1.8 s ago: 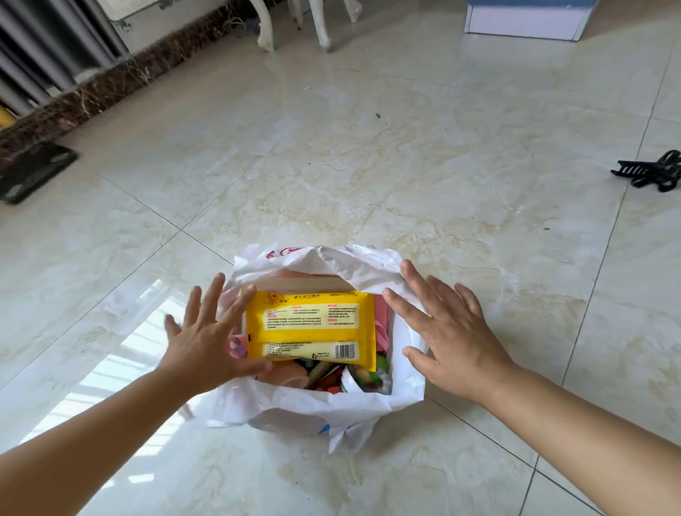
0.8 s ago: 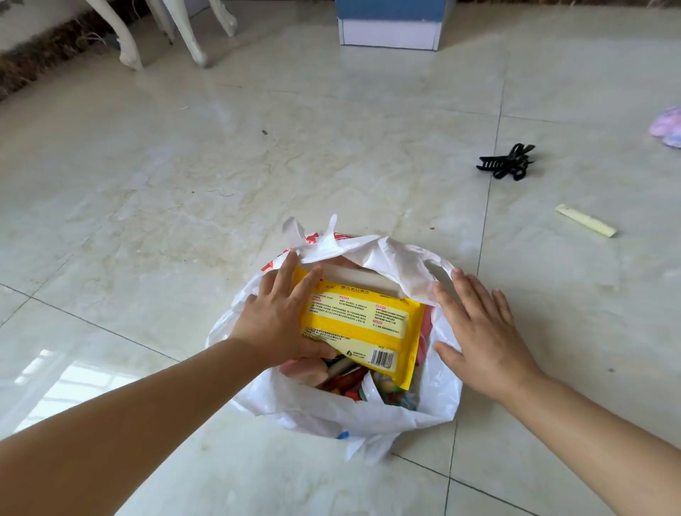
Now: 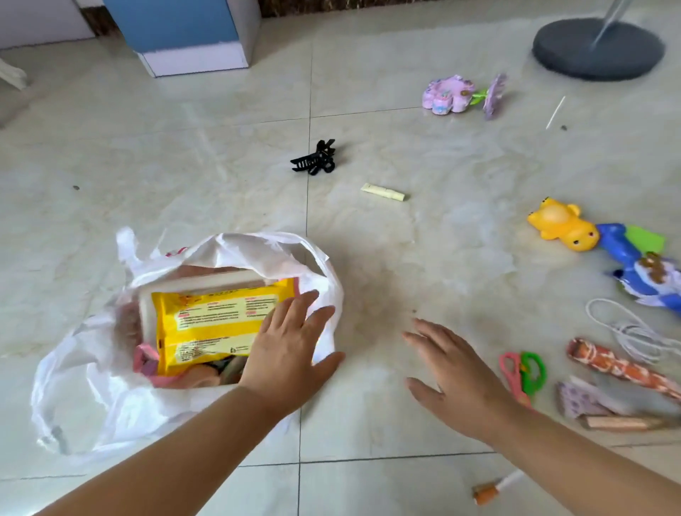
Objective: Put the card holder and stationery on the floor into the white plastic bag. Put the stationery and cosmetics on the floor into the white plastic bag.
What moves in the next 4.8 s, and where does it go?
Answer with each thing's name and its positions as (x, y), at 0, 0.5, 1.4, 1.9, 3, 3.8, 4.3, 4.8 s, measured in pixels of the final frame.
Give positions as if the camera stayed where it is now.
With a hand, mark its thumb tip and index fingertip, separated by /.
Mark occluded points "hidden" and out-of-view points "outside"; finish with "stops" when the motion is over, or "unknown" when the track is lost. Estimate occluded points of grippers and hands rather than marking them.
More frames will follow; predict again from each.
clear plastic protractor: hidden (489, 387) (450, 400) (294, 341) (189, 313) stops
pink and green scissors: (521, 381) (521, 381) (514, 369) (396, 356) (214, 293) (232, 290) stops
white pen with orange cap: (500, 485) (500, 485) (500, 485) (500, 485) (500, 485) (500, 485) (507, 484) (498, 430)
bronze cosmetic tube: (628, 422) (628, 422) (628, 422) (628, 422) (628, 422) (628, 422) (628, 422) (649, 421)
left hand: (341, 355)/(329, 314) (487, 397)/(491, 361) (445, 380)/(445, 392) (271, 353)/(282, 345) (153, 312)/(149, 295) (429, 447)/(429, 422) (504, 476)/(496, 470) (495, 432)/(489, 436)
right hand: (407, 375)/(402, 336) (539, 446)/(528, 431) (523, 406)/(521, 363) (401, 377)/(379, 326) (245, 307)/(217, 298) (509, 430)/(500, 415) (579, 495)/(568, 476) (620, 447)/(609, 414)

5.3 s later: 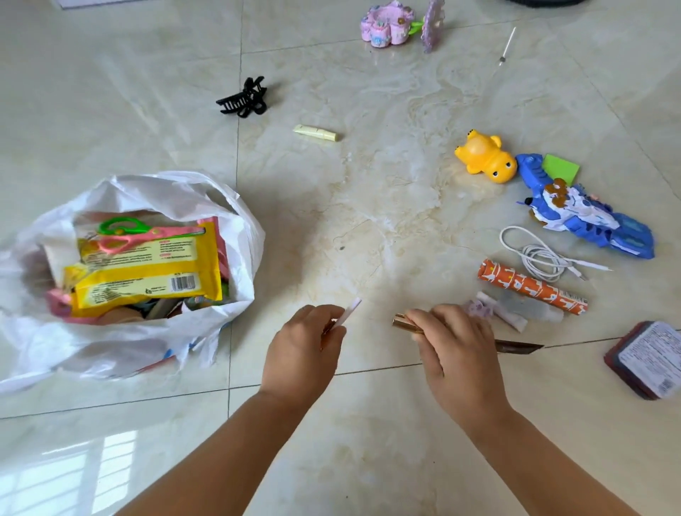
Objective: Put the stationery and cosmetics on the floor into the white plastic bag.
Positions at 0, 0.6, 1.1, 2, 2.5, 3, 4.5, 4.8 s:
white pen with orange cap: (340, 319) (105, 302) (20, 266) (46, 278) stops
bronze cosmetic tube: (468, 336) (229, 284) (121, 260) (84, 299) (80, 306) (76, 314) stops
small white cosmetic tube: (503, 312) (503, 312) (503, 312) (503, 312) (503, 312) (503, 312) (452, 307) (372, 288)
small purple patterned clip: (479, 309) (479, 309) (479, 309) (479, 309) (479, 309) (479, 309) (487, 330) (437, 304)
left hand: (338, 324)/(344, 316) (72, 318)/(93, 299) (8, 271)/(21, 281) (33, 315)/(42, 304) (98, 280)/(104, 268) (320, 303)/(325, 293) (441, 306)/(436, 299) (376, 290)/(375, 287)
right hand: (423, 333)/(411, 311) (191, 302)/(165, 292) (66, 270)/(57, 267) (75, 288)/(68, 265) (216, 309)/(217, 298) (359, 321)/(354, 308) (493, 327)/(500, 329) (434, 300)/(447, 305)

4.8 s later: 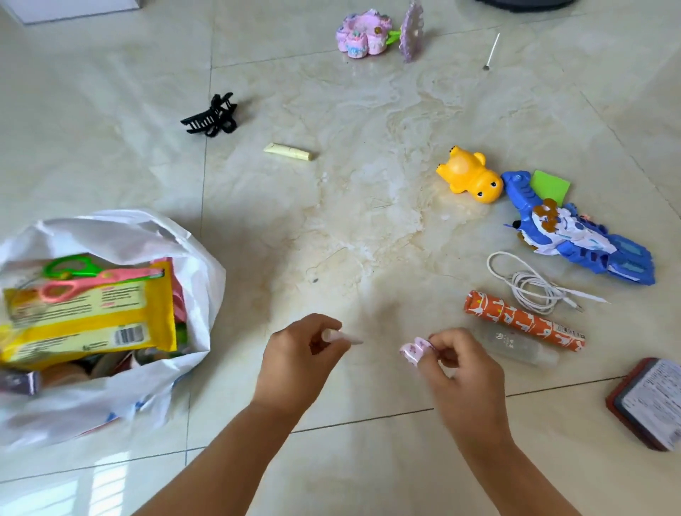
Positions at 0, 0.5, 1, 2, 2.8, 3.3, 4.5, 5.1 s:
white plastic bag: (96, 325) (96, 325) (96, 325) (107, 324) (82, 303) (138, 316) (163, 313) (163, 313)
small white cosmetic tube: (340, 337) (60, 374) outside outside hidden hidden hidden hidden
small purple patterned clip: (416, 350) (153, 359) outside outside hidden hidden hidden hidden
clear plastic bottle: (516, 346) (516, 346) (516, 346) (516, 346) (516, 346) (516, 346) (516, 346) (509, 361)
left hand: (346, 337)/(344, 335) (88, 375)/(73, 358) outside (90, 407)/(94, 397) outside (50, 407)/(73, 376) (409, 339)/(411, 325) (470, 332)/(472, 302)
right hand: (412, 346)/(426, 354) (150, 346)/(157, 346) outside (144, 366)/(151, 349) (98, 254)/(101, 258) (192, 320)/(196, 317) (463, 362)/(463, 333) (509, 378)/(513, 348)

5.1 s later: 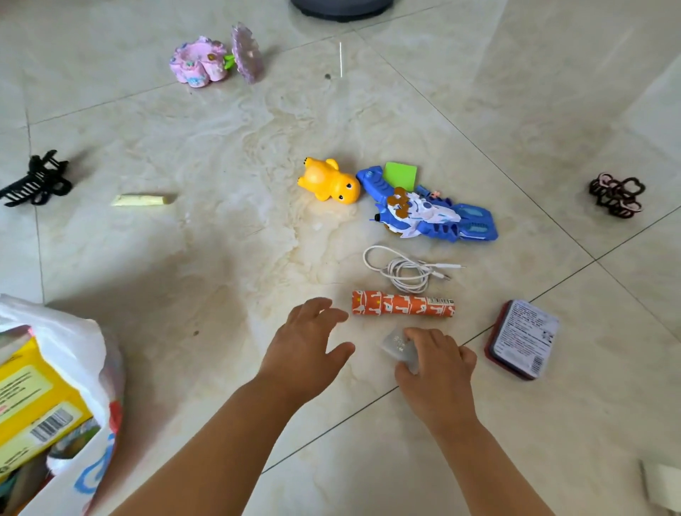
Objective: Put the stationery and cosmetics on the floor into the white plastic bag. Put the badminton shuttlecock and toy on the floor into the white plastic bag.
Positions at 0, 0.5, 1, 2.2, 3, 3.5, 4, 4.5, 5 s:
clear plastic bottle: (402, 348) (431, 351) (350, 354) outside stops
orange and white patterned tube: (403, 305) (389, 327) (249, 286) outside (30, 484) stops
left hand: (352, 337)/(350, 306) (371, 341)/(370, 312) (230, 339)/(204, 317) outside (289, 372)/(295, 350) outside/(553, 489) outside outside outside
right hand: (405, 364)/(403, 334) (425, 362)/(432, 331) (330, 366)/(339, 329) outside (359, 430)/(353, 389) outside outside outside outside

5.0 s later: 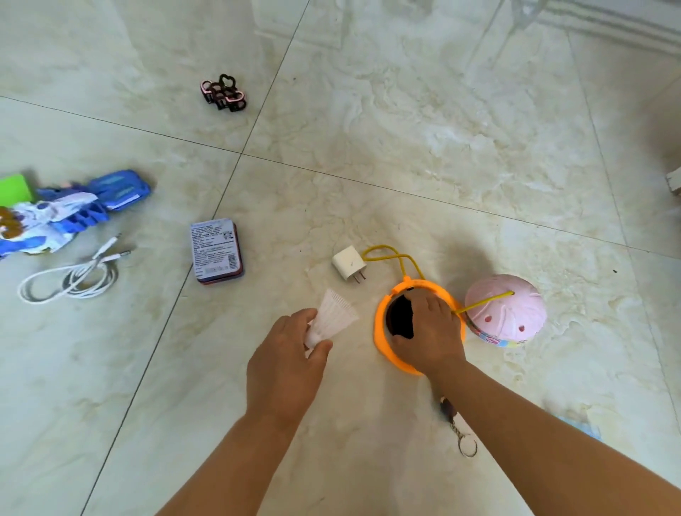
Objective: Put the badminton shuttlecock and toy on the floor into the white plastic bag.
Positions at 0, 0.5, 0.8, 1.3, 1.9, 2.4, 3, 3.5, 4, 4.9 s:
white badminton shuttlecock: (330, 318) (195, 335) outside outside outside outside stops
round black case: (410, 316) (274, 341) (41, 437) outside outside outside stops
teal and brown figure keychain: (449, 411) (449, 411) (449, 411) (449, 411) (449, 411) (449, 411) (449, 411) (445, 398) (450, 407) (370, 392)
light blue mesh pouch: (577, 426) (577, 426) (577, 426) (577, 426) (577, 426) (577, 426) (577, 426) (577, 426) (577, 426) (531, 454)
left hand: (328, 335)/(316, 303) (179, 369)/(159, 333) outside unknown
right hand: (393, 332)/(405, 297) (249, 379)/(258, 309) outside unknown

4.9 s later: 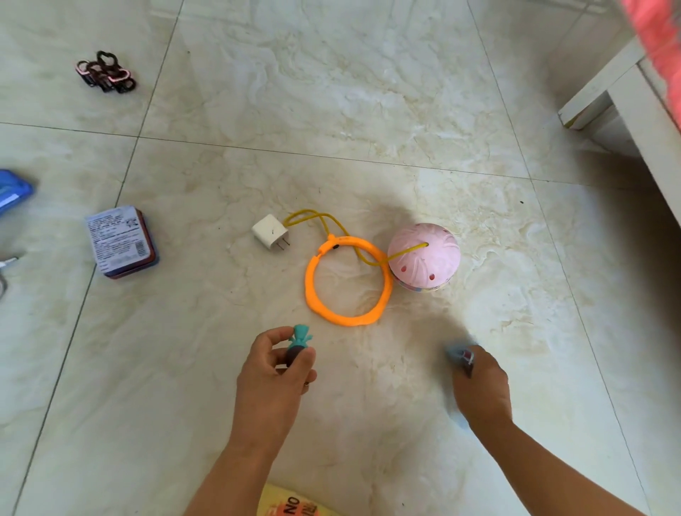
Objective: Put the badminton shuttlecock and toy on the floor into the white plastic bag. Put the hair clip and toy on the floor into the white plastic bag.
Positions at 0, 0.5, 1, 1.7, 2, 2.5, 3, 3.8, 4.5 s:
teal and brown figure keychain: (298, 346) (136, 377) outside hidden outside outside hidden hidden hidden
light blue mesh pouch: (461, 372) (239, 339) outside outside outside outside outside outside hidden
left hand: (310, 344)/(299, 327) (145, 374)/(126, 358) outside unknown
right hand: (466, 370)/(455, 359) (246, 352)/(232, 349) outside unknown

